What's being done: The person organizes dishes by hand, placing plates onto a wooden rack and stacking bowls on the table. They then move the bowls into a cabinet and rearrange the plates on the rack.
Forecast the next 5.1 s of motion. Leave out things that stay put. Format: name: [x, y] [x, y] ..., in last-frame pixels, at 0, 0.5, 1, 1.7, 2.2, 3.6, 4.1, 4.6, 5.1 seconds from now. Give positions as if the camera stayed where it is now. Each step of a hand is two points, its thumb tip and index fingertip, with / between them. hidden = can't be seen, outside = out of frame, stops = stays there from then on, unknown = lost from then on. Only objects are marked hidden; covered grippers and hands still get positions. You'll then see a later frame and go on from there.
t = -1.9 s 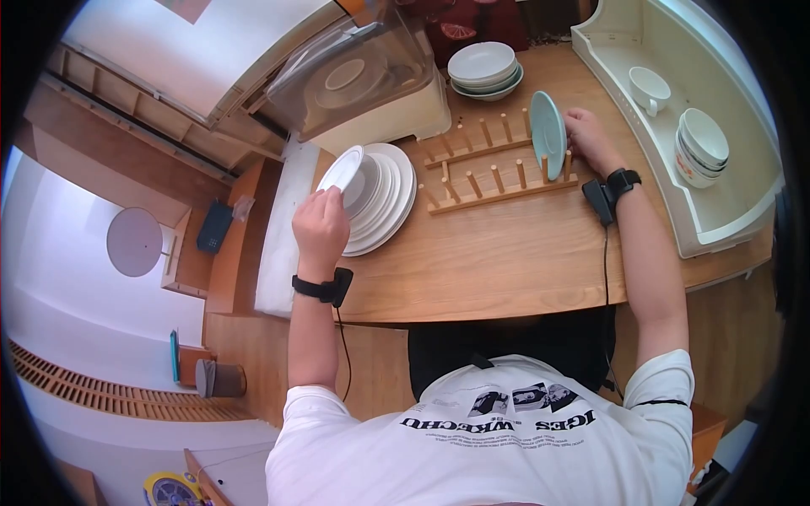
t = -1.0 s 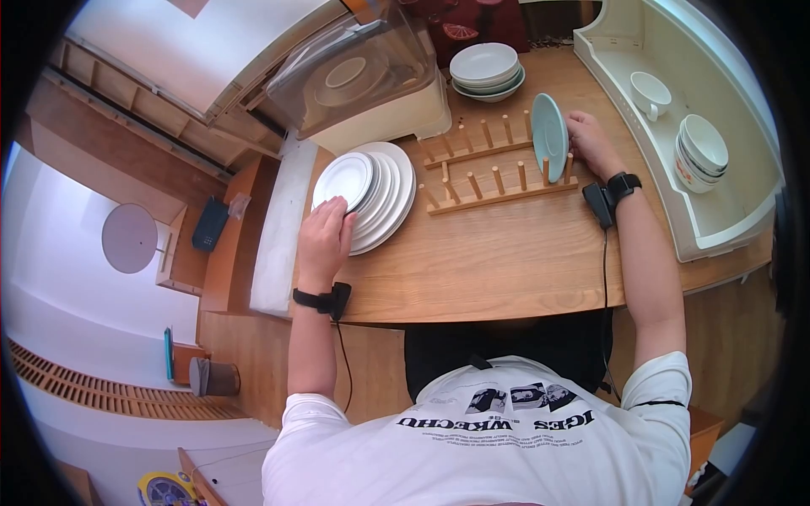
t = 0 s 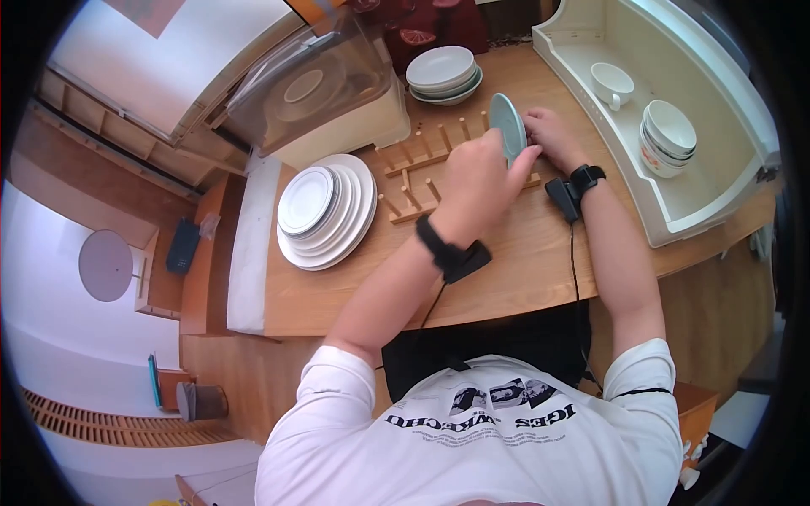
light blue saucer: [508, 128] [477, 110] [296, 180] [304, 194] stops
wooden peg plate rack: [430, 173] [430, 173] [430, 173] [430, 173] [455, 172] [518, 155] [520, 95] [527, 91] [498, 91]
left hand: [528, 154]/[503, 155] [454, 106]/[458, 108] [299, 207]/[296, 198] [307, 225]/[303, 218] [304, 222]/[304, 217] [534, 174]/[502, 127] [532, 135]/[529, 131] [466, 199]/[468, 196] [443, 204]/[450, 203]
right hand: [517, 116]/[518, 126] [519, 117]/[518, 126] [518, 117]/[518, 126] [519, 118]/[520, 126] [518, 118]/[520, 127] [564, 156]/[573, 166] [566, 92]/[579, 113] [530, 123]/[532, 120] [591, 80]/[610, 67]

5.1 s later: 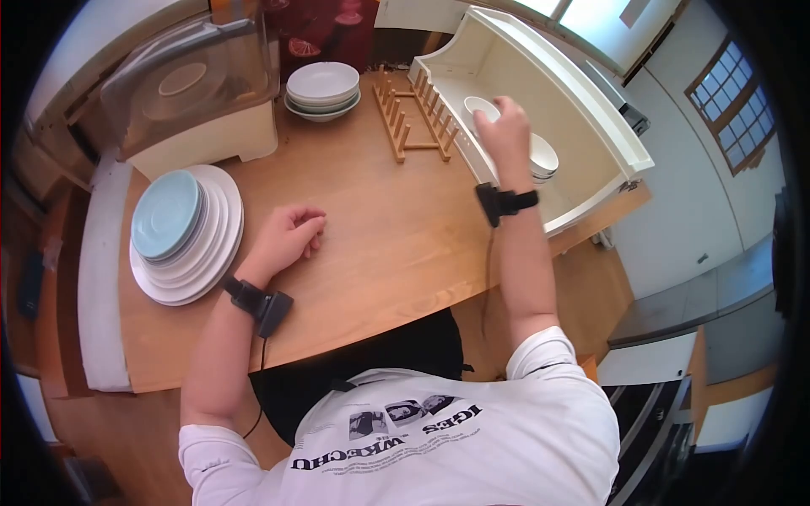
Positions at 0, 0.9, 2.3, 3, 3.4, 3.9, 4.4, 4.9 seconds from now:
pale gray-blue bowl: hidden hidden [329, 193] [322, 183] [283, 175] stops
white bowl with blue pattern: [543, 154] [529, 149] [331, 155] [388, 173] [343, 161] [335, 157] [334, 161] [339, 154]
small white bowl with faint pattern: hidden [518, 159] [334, 158] [387, 180] [340, 169] [347, 174] [337, 179] [337, 164]
left hand: [322, 221]/[326, 220] [323, 223]/[326, 223] [332, 237]/[305, 171] [318, 215]/[300, 196] [295, 201]/[270, 196] stops
right hand: [476, 112]/[495, 103] [520, 156]/[541, 135] [334, 179]/[337, 123] [389, 205]/[392, 155] [338, 196]/[354, 142] [339, 180]/[339, 133] [347, 192]/[328, 141] [337, 185]/[333, 130]

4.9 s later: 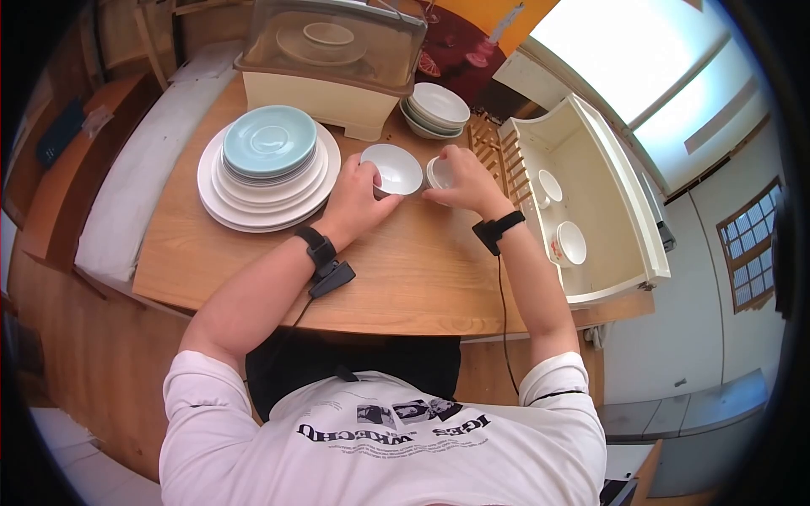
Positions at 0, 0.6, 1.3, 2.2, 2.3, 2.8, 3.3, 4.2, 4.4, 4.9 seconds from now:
white bowl with blue pattern: [443, 172] [452, 182] [449, 178] [445, 196] [427, 221] [405, 226] stops
small white bowl with faint pattern: [432, 178] [441, 193] [444, 198] [468, 184] stops
large white bowl with orange pattern: [567, 245] [567, 245] [567, 245] [567, 245] [567, 245] [567, 245] [560, 247] [487, 245] [460, 244] [455, 238]
plain white bowl: [572, 242] [572, 242] [572, 242] [572, 242] [572, 242] [572, 242] [568, 237] [498, 232] [471, 234] [466, 224]
left hand: [395, 197]/[373, 182] [397, 198]/[376, 174] [397, 198]/[377, 169] [397, 196]/[376, 163] [396, 195]/[375, 159] [394, 188]/[372, 148] stops
right hand: [429, 196]/[442, 149] [451, 209]/[445, 157] [434, 176]/[451, 163] [439, 214]/[448, 168] [424, 239]/[430, 190] [443, 219]/[464, 184] [553, 235]/[567, 236] [485, 254]/[499, 207] [459, 258]/[477, 207] [453, 228]/[473, 189]

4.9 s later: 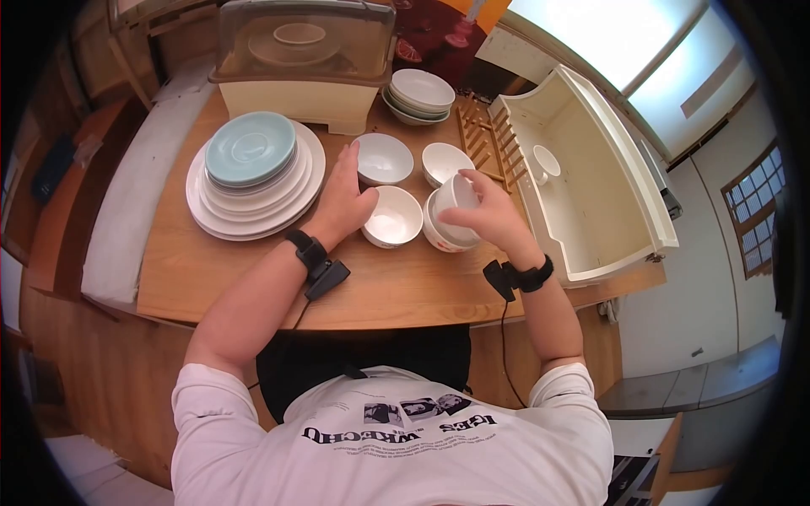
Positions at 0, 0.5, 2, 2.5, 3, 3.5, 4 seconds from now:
white bowl with blue pattern: [391, 216] [391, 216] [391, 216] [391, 216] [391, 216] [377, 218] [377, 203]
plain white bowl: [457, 209] [516, 201] [487, 191] [469, 177] [464, 179] stops
left hand: [368, 187]/[353, 141] [368, 186]/[354, 140] [374, 174]/[349, 142] [374, 170]/[362, 146] [376, 179]/[365, 166] [350, 211]/[346, 227] [391, 218]/[362, 243]
right hand: [444, 214]/[463, 172] [501, 199]/[522, 184] [506, 182]/[504, 210] [489, 166]/[483, 196] [499, 166]/[481, 191] stops

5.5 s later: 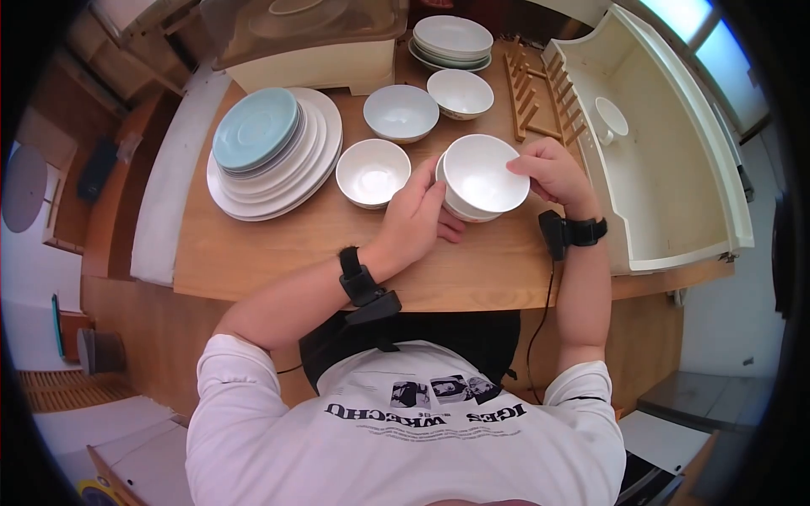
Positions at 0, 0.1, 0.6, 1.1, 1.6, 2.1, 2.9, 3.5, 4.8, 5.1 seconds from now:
pale gray-blue bowl: [401, 114] [401, 114] [401, 114] [401, 114] [401, 114] [401, 114] [480, 102] [478, 176] [461, 178] [461, 178]
small white bowl with faint pattern: [459, 94] [459, 94] [459, 94] [459, 94] [459, 94] [459, 94] [459, 94] [459, 94] [493, 115] [473, 162]
large white bowl with orange pattern: [466, 210] [471, 216] [474, 216] [476, 214] [478, 210] [476, 219] [481, 223] [481, 219] [461, 206] [464, 205]
plain white bowl: [486, 173] [480, 175] [477, 176] [470, 176] [455, 184] [455, 184] [455, 184] [455, 184] hidden hidden
left hand: [441, 182]/[450, 162] [440, 181]/[449, 160] [450, 185]/[440, 152] [451, 188]/[442, 149] [449, 193]/[437, 148] [435, 198]/[429, 149] [434, 198]/[438, 154] [453, 196]/[437, 151] [473, 216]/[429, 141] [472, 215]/[429, 139]
right hand: [510, 161]/[524, 178] [505, 164]/[520, 181] [500, 166]/[521, 180] [498, 161]/[518, 177] [462, 119]/[475, 133] [437, 117]/[450, 135] [517, 105]/[525, 128] [508, 172]/[529, 193] [521, 118]/[537, 143] [506, 155]/[524, 177]

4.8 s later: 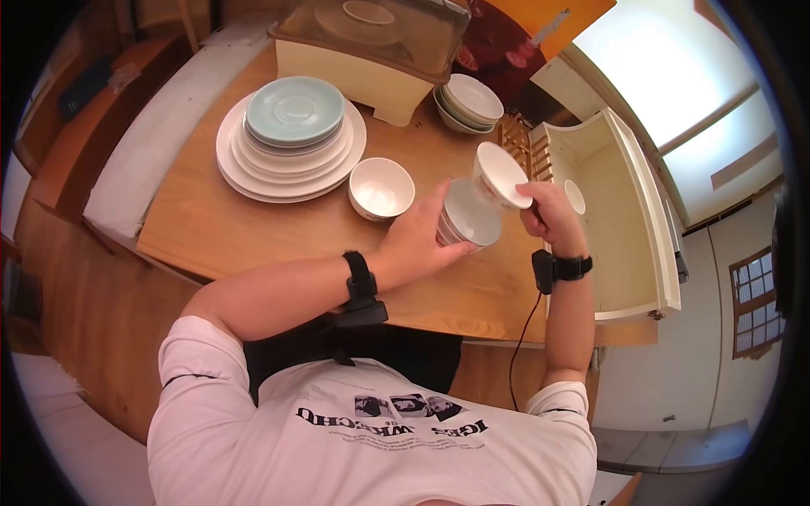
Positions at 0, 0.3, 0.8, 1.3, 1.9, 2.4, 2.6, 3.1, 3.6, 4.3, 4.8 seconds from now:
white bowl with blue pattern: [381, 188] [381, 188] [381, 188] [381, 188] [387, 185] [484, 171] [480, 184] [468, 184] [468, 179] stops
small white bowl with faint pattern: [502, 176] [478, 208] [474, 190] [460, 199] stops
large white bowl with orange pattern: [451, 242] [453, 241] [456, 231] [433, 220] stops
left hand: [471, 250]/[448, 181] [469, 249]/[450, 180] [455, 229]/[437, 177] [435, 217]/[415, 203] [371, 189]/[364, 210] [471, 159]/[455, 179] [472, 169]/[457, 186] [464, 164]/[443, 173] [450, 147]/[443, 180] [437, 154]/[436, 181] [446, 155]/[445, 150]
right hand: [520, 184]/[527, 206] [502, 209]/[511, 229] [498, 186]/[510, 214] [502, 183]/[500, 211] [502, 189]/[497, 218] [503, 185]/[496, 220] [503, 187]/[496, 221] [497, 190]/[490, 221] [499, 185]/[485, 215] [490, 188]/[490, 213] [488, 193]/[487, 212]

